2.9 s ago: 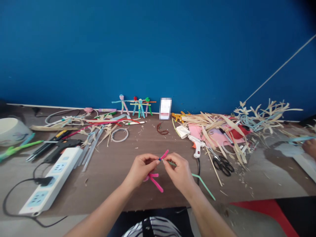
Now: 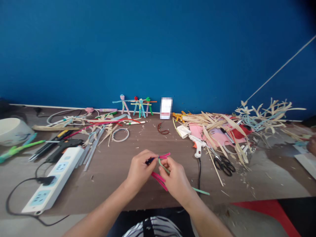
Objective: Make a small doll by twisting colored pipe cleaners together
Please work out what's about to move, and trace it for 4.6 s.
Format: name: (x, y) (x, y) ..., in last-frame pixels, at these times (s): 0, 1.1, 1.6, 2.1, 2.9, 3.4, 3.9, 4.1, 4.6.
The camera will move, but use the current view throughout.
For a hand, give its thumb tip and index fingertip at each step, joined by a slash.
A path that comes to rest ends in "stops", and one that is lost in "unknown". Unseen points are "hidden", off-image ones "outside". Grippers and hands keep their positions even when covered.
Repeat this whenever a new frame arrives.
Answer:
pink and dark blue pipe cleaner doll: (151, 162) (150, 166) (150, 166) (154, 178) (152, 170) (153, 174) (154, 177) (151, 170) (152, 168)
mint green pipe cleaner: (170, 173) (169, 169) (168, 170) (164, 161) (186, 189) (189, 204) (186, 179) (185, 178) (184, 190)
left hand: (157, 159)/(160, 159) (157, 159)/(161, 158) (155, 157)/(158, 158) (153, 161)/(155, 165) (157, 159)/(159, 161) (154, 160)/(155, 162) (158, 165)/(162, 167) (159, 163)/(162, 166) (158, 160)/(162, 156)
right hand: (162, 167)/(160, 167) (161, 163)/(162, 164) (159, 165)/(159, 165) (163, 161)/(161, 163) (160, 165)/(160, 166) (161, 166)/(158, 169) (166, 159)/(166, 163) (164, 162)/(166, 164) (161, 160)/(160, 165)

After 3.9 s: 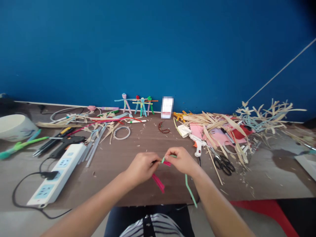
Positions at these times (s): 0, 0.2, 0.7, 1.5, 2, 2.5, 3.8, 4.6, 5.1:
pink and dark blue pipe cleaner doll: (154, 174) (152, 167) (152, 165) (158, 174) (156, 169) (153, 167) (154, 170) stops
mint green pipe cleaner: (186, 176) (185, 175) (184, 187) (171, 160) (184, 167) (178, 151) (178, 153) (177, 150) (176, 149)
white hot glue gun: (198, 144) (198, 144) (198, 144) (198, 144) (198, 144) (199, 143) (181, 157) (206, 145) (200, 146)
left hand: (158, 162)/(162, 164) (159, 161)/(162, 163) (159, 157)/(163, 153) (159, 158)/(160, 161) (162, 159)/(164, 161) (159, 159)/(161, 160) (158, 162)/(161, 162) (160, 162)/(163, 162) (164, 161)/(164, 163)
right hand: (166, 157)/(166, 161) (165, 159)/(166, 161) (162, 158)/(160, 162) (168, 160)/(166, 161) (168, 152)/(168, 155) (197, 147)/(200, 147) (188, 169)/(188, 163) (205, 151)/(208, 151) (192, 151)/(189, 147)

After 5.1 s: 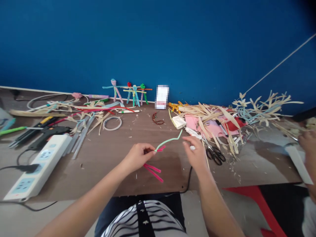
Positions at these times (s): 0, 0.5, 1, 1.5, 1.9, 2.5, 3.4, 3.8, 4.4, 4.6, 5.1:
pink and dark blue pipe cleaner doll: (148, 162) (146, 163) (149, 172) (145, 171) (146, 166) (149, 170) (146, 170) (147, 167) (146, 166) (147, 172) (146, 166)
mint green pipe cleaner: (169, 140) (176, 144) (189, 164) (170, 151) (170, 153) (181, 150) (177, 151) (167, 155) (171, 156) (168, 152) (167, 159)
left hand: (156, 152)/(157, 155) (156, 152)/(156, 155) (149, 154)/(151, 158) (153, 162)/(157, 164) (155, 157)/(155, 159) (156, 159)/(158, 162) (154, 158)/(158, 161) (150, 152)/(151, 155) (150, 152)/(152, 153) (150, 155)/(151, 158) (151, 153)/(155, 154)
right hand: (186, 143)/(183, 139) (160, 153)/(156, 153) (161, 157)/(157, 158) (162, 152)/(159, 154) (159, 157)/(157, 161) (164, 151)/(161, 154) (162, 150)/(159, 151) (160, 158)/(159, 159) (158, 159)/(158, 163) (163, 154)/(161, 155) (159, 157)/(154, 149)

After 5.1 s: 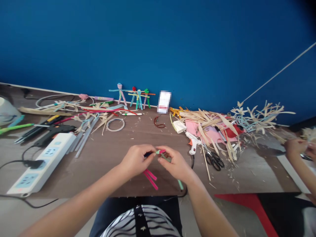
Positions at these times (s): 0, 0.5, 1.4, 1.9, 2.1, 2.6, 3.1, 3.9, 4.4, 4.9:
pink and dark blue pipe cleaner doll: (148, 167) (147, 167) (145, 168) (147, 166) (148, 167) (150, 170) (150, 175) (150, 185) (151, 195) (145, 176)
mint green pipe cleaner: (168, 161) (163, 154) (162, 154) (169, 154) (169, 153) (164, 151) (163, 152) (179, 172) (169, 164) (168, 156)
left hand: (153, 154)/(157, 156) (160, 154)/(159, 156) (158, 155)/(160, 159) (159, 150)/(160, 152) (158, 151)/(161, 152) (159, 153)/(162, 155) (159, 154)/(161, 158) (162, 161)/(167, 165) (163, 164)/(168, 167) (159, 152)/(161, 156)
right hand: (160, 159)/(156, 151) (163, 153)/(159, 156) (164, 153)/(161, 154) (164, 153)/(161, 149) (165, 150)/(162, 148) (169, 150)/(163, 148) (168, 152)/(162, 153) (168, 162)/(167, 163) (169, 161)/(169, 164) (166, 158)/(162, 152)

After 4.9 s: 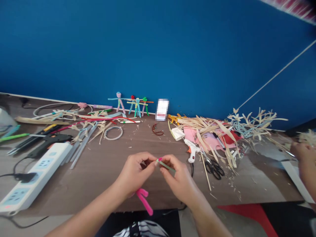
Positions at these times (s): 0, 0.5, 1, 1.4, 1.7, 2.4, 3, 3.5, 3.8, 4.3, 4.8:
pink and dark blue pipe cleaner doll: (143, 188) (147, 193) (144, 188) (147, 195) (145, 189) (143, 192) (147, 195) (144, 192) (149, 194) (144, 194) (150, 190)
mint green pipe cleaner: (166, 166) (170, 172) (160, 166) (168, 170) (162, 166) (163, 169) (170, 168) (163, 166) (162, 167) (164, 171) (160, 167)
left hand: (157, 161)/(160, 166) (154, 166)/(155, 170) (155, 167)/(159, 170) (155, 169)/(156, 173) (156, 168)/(160, 172) (158, 171)/(163, 175) (157, 169)/(162, 171) (159, 167)/(163, 171) (158, 167)/(159, 169) (160, 170)/(163, 175) (156, 165)/(155, 169)
right hand: (164, 168)/(160, 162) (166, 171)/(163, 172) (165, 168)/(161, 172) (167, 170)/(166, 174) (166, 165)/(164, 169) (166, 164)/(165, 171) (170, 171)/(169, 176) (165, 166)/(164, 176) (162, 175)/(161, 181) (164, 165)/(166, 172) (162, 174)/(162, 180)

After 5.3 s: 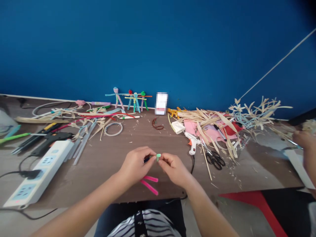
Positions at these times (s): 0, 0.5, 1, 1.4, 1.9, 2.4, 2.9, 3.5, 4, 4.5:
pink and dark blue pipe cleaner doll: (147, 175) (145, 181) (148, 174) (145, 167) (147, 171) (145, 181) (148, 175) (146, 172) (146, 184) (144, 170)
mint green pipe cleaner: (159, 156) (163, 162) (160, 153) (160, 152) (159, 154) (162, 161) (157, 155) (159, 153) (161, 163) (158, 157)
left hand: (154, 157)/(156, 159) (159, 163)/(160, 166) (157, 157)/(158, 156) (159, 155)/(158, 161) (155, 152)/(156, 156) (157, 163)/(160, 167) (152, 155)/(153, 157) (153, 155)/(156, 158) (156, 165)/(157, 169) (154, 159)/(157, 161)
right hand: (159, 161)/(160, 167) (163, 157)/(162, 160) (159, 154)/(160, 156) (161, 152)/(160, 153) (159, 161)/(156, 158) (161, 157)/(162, 159) (157, 163)/(155, 167) (158, 155)/(157, 163) (161, 157)/(162, 163) (161, 154)/(161, 161)

